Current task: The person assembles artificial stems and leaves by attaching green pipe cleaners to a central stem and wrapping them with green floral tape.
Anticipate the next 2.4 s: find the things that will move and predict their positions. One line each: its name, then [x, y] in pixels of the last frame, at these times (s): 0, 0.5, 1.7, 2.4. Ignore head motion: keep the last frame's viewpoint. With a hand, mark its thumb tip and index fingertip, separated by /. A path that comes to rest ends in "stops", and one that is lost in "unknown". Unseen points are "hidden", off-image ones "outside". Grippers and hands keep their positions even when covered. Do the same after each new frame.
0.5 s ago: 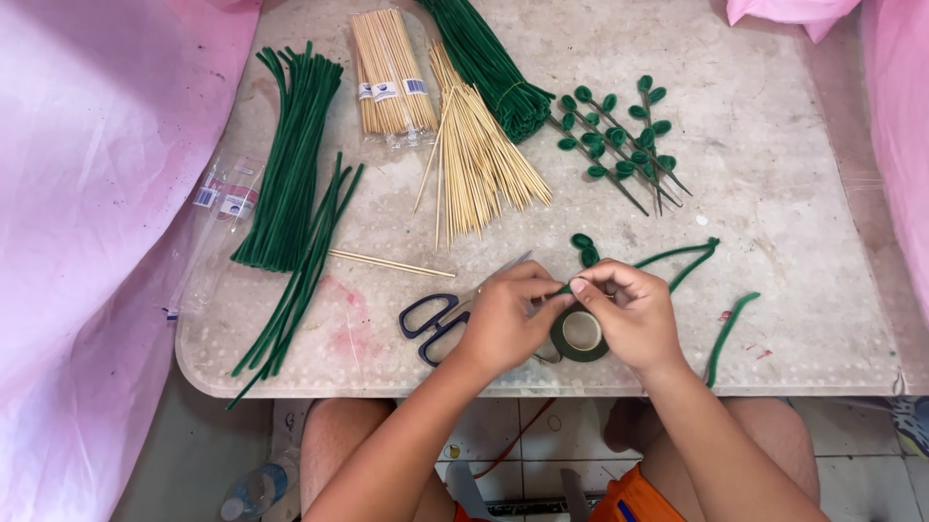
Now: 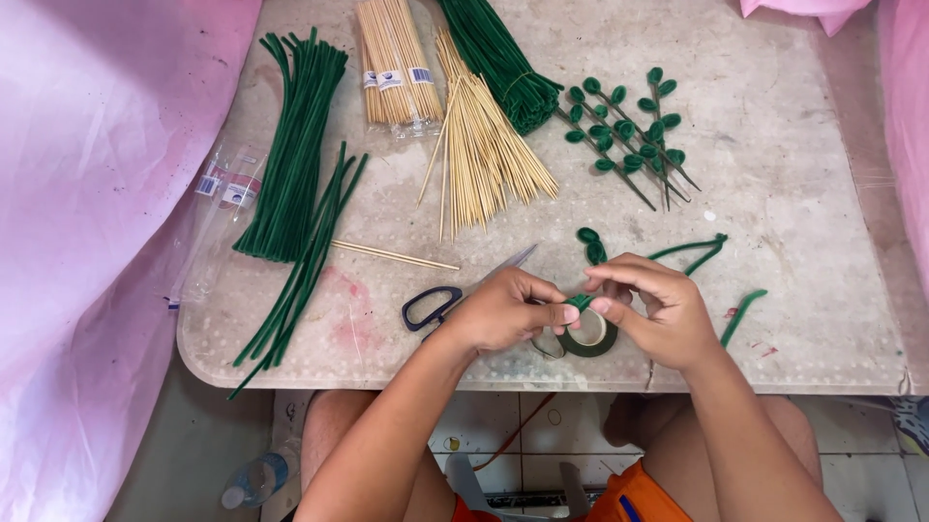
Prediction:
small green pipe cleaner leaf: [578, 302] [579, 326] [557, 310] [546, 316]
left hand: [568, 315]/[573, 316] [574, 339]/[575, 338] [551, 314]/[560, 314] [547, 329]/[553, 325]
right hand: [588, 298]/[581, 278] [578, 332]/[565, 315] [574, 309]/[572, 336] [559, 319]/[559, 336]

